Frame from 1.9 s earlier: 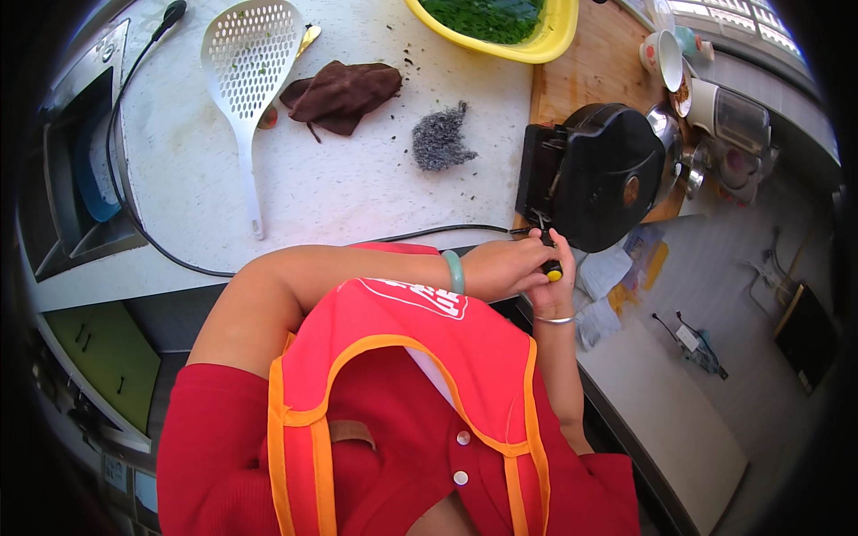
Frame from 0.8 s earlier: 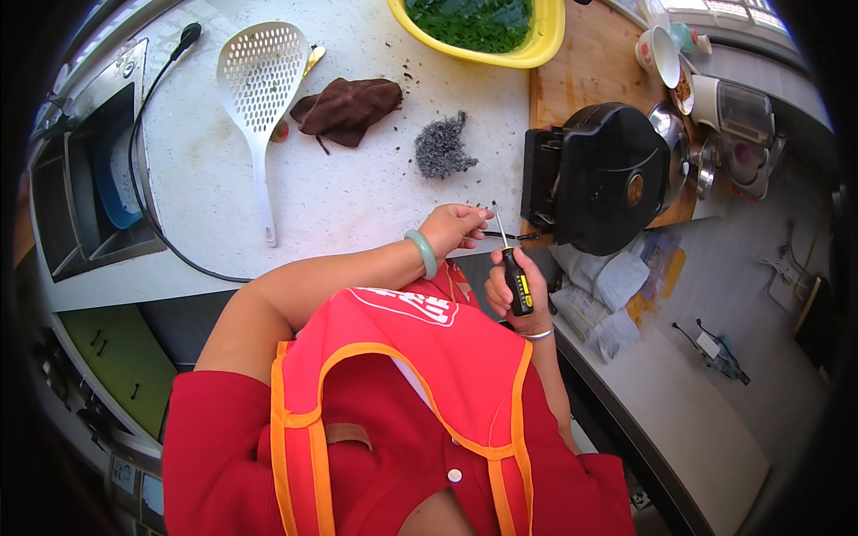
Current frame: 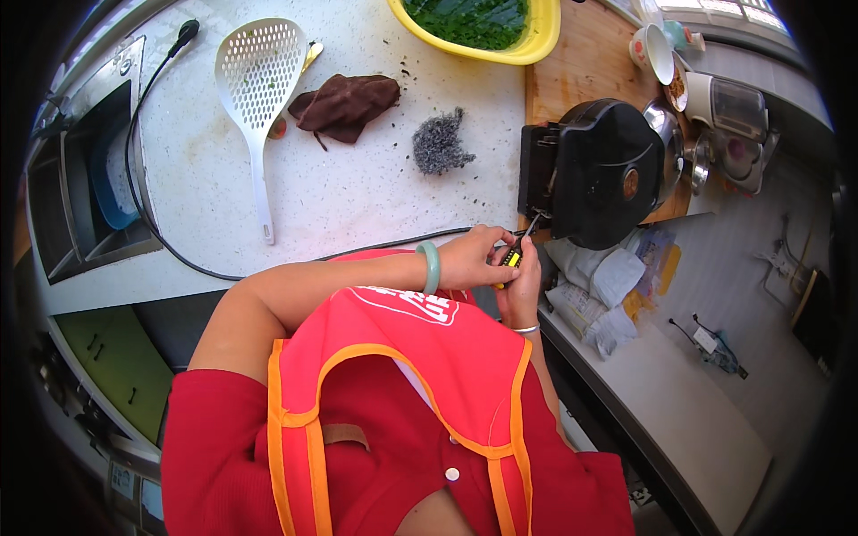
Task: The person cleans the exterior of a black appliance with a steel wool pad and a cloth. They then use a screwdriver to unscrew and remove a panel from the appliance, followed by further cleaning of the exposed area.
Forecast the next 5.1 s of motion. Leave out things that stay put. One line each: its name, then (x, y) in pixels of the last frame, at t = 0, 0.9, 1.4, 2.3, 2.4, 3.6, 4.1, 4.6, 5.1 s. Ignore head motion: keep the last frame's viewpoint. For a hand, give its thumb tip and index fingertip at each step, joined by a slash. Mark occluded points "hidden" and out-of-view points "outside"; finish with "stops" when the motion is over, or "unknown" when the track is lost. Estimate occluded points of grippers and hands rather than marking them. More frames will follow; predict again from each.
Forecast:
black and yellow screwdriver: (519, 247) (518, 227) (523, 226) (529, 262) (526, 259) (496, 267) (480, 269) (493, 256) (497, 239)
left hand: (514, 277)/(511, 238) (505, 256)/(515, 218) (512, 255)/(520, 216) (536, 278)/(540, 265) (532, 265)/(529, 259) (489, 196)/(492, 194) (480, 207)/(486, 211) (470, 227)/(469, 205) (478, 256)/(481, 232)
right hand: (529, 237)/(510, 245) (532, 216)/(515, 222) (535, 215)/(519, 222) (542, 238)/(529, 248) (532, 240)/(515, 256) (506, 251)/(488, 258) (488, 258)/(467, 265) (506, 246)/(488, 243) (511, 228)/(496, 228)

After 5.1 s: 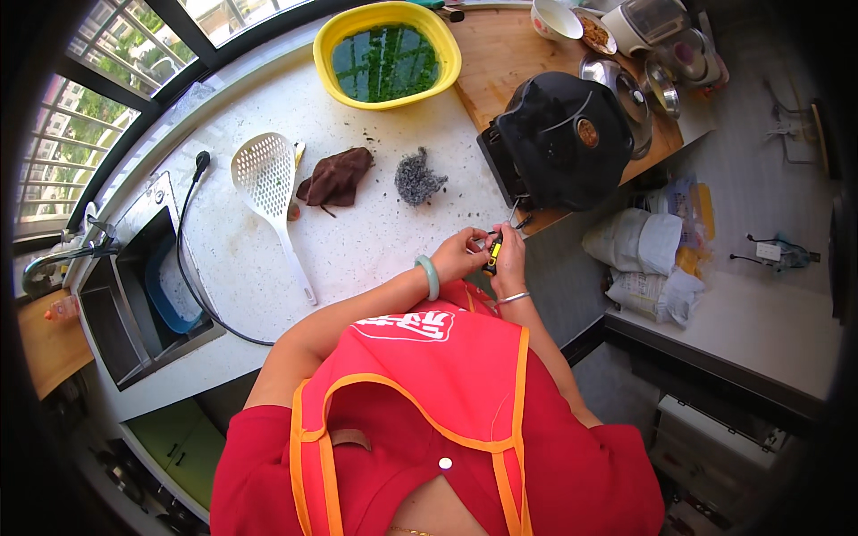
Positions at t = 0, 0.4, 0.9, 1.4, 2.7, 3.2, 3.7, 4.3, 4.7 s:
black and yellow screwdriver: (500, 237) (499, 232) (496, 217) (498, 235) (509, 231) (510, 219) (516, 230) (536, 229) (519, 232)
left hand: (489, 257)/(485, 238) (488, 254)/(486, 232) (488, 239)/(484, 212) (501, 267)/(503, 245) (501, 247)/(491, 234) (508, 242)/(498, 210) (528, 264)/(523, 238) (537, 261)/(541, 239) (523, 267)/(519, 246)
right hand: (507, 222)/(495, 229) (507, 217)/(496, 222) (508, 201)/(495, 207) (501, 223)/(489, 230) (518, 217)/(506, 223) (520, 208)/(508, 214) (523, 211)/(513, 222) (537, 212)/(527, 221) (527, 220)/(515, 228)

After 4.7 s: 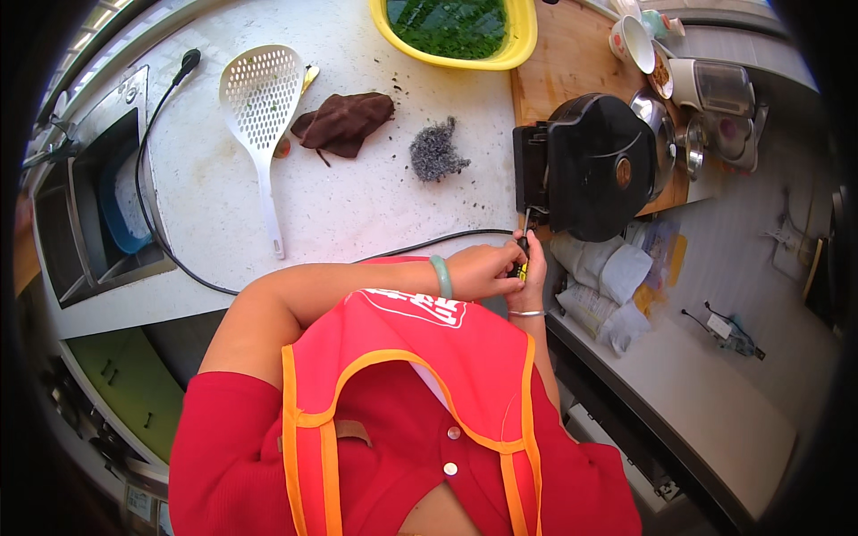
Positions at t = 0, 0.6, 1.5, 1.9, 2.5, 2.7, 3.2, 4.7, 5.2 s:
black and yellow screwdriver: (523, 245) (517, 252) (511, 249) (521, 231) (537, 232) (540, 235) (529, 229) (533, 233) (536, 216)
left hand: (519, 287)/(520, 262) (503, 294)/(512, 267) (501, 287)/(509, 253) (504, 265)/(517, 233) (530, 267)/(540, 238) (534, 271)/(545, 242) (511, 274)/(524, 244) (514, 283)/(524, 257) (520, 258)/(529, 231)
right hand: (532, 232)/(518, 236) (532, 238)/(515, 244) (519, 228)/(507, 238) (537, 217)/(521, 220) (541, 212)/(536, 216) (539, 214)/(534, 221) (542, 211)/(532, 218) (542, 214)/(531, 222) (546, 202)/(536, 208)

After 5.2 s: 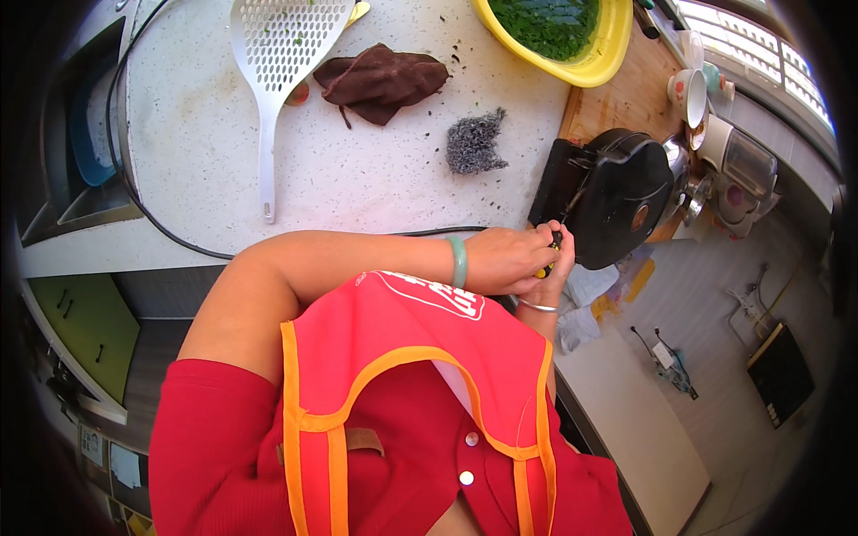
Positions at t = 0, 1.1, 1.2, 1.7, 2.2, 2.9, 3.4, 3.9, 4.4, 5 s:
black and yellow screwdriver: (555, 241) (548, 243) (550, 240) (548, 223) (550, 214) (553, 239) (547, 249) (547, 252) (530, 216) (546, 197)
left hand: (531, 282)/(548, 259) (520, 287)/(542, 262) (521, 283)/(545, 258) (527, 249)/(547, 229) (532, 233)/(552, 214) (530, 280)/(551, 259) (522, 295)/(547, 271) (520, 301)/(544, 281) (517, 257)/(520, 212) (529, 227)/(544, 190)
right hand: (564, 225)/(554, 229) (558, 229)/(546, 232) (559, 228)/(548, 230) (557, 217)/(547, 213) (558, 212)/(551, 198) (560, 222)/(551, 225) (555, 227)/(545, 233) (552, 226)/(543, 231) (546, 197)/(534, 197) (561, 176)/(549, 178)

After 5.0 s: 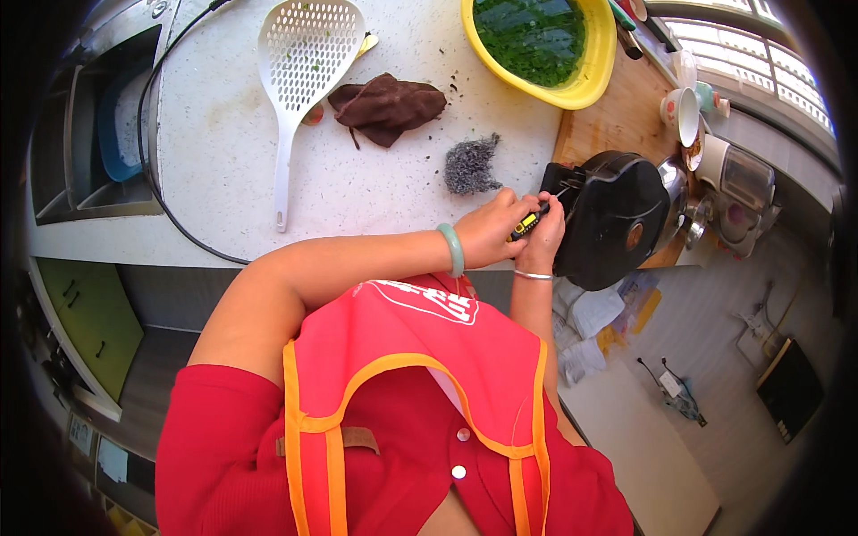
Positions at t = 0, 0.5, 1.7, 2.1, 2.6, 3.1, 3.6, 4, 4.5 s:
black and yellow screwdriver: (539, 214) (560, 221) (503, 273) (498, 267) (555, 223) (561, 221) (567, 229) (570, 221) (570, 223)
left hand: (522, 242)/(536, 206) (545, 253)/(567, 225) (502, 202)/(509, 206) (449, 198)/(454, 193) (527, 259)/(544, 226) (535, 261)/(554, 230) (548, 262)/(558, 244) (551, 255)/(567, 231) (553, 257)/(569, 233)
right hand: (555, 195)/(543, 197) (564, 191)/(557, 199) (511, 242)/(490, 258) (506, 269)/(490, 253) (564, 223)/(563, 200) (568, 214)/(560, 189) (582, 215)/(574, 223) stops

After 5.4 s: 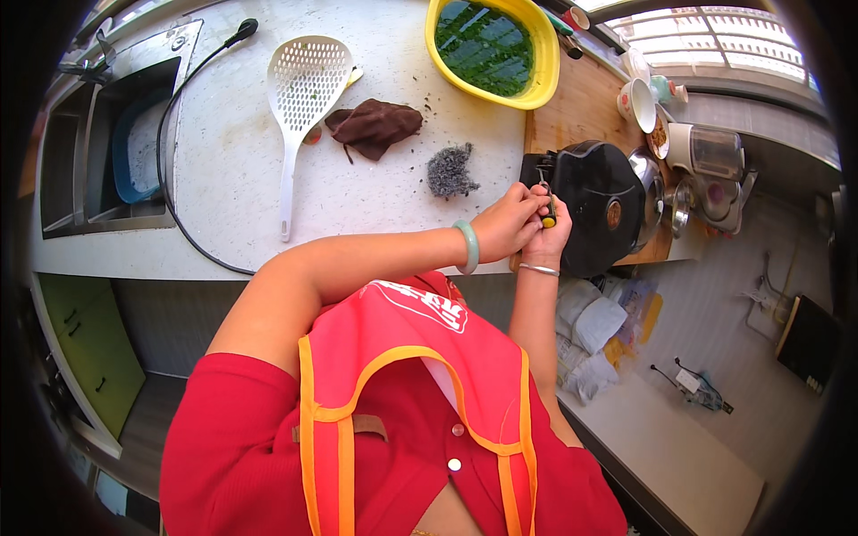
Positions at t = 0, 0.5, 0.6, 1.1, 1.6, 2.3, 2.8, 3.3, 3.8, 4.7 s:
black and yellow screwdriver: (547, 201) (549, 192) (553, 193) (566, 168) (570, 167) (567, 179) (563, 177) (560, 187) (563, 190) (546, 226)
left hand: (535, 225)/(545, 200) (542, 213)/(543, 185) (542, 217)/(545, 185) (537, 222)/(512, 189) (536, 227)/(524, 215) (546, 233)/(521, 211) (550, 231)/(522, 207) (550, 231)/(520, 207) (549, 230)/(521, 205) (510, 185)/(516, 189)
right hand: (555, 190)/(548, 191) (543, 202)/(549, 177) (541, 202)/(548, 178) (567, 169)/(569, 169) (567, 171)/(565, 165) (571, 191)/(572, 186) (564, 180)/(568, 180) (558, 198)/(562, 192) (559, 192)/(559, 182) (559, 225)/(544, 216)

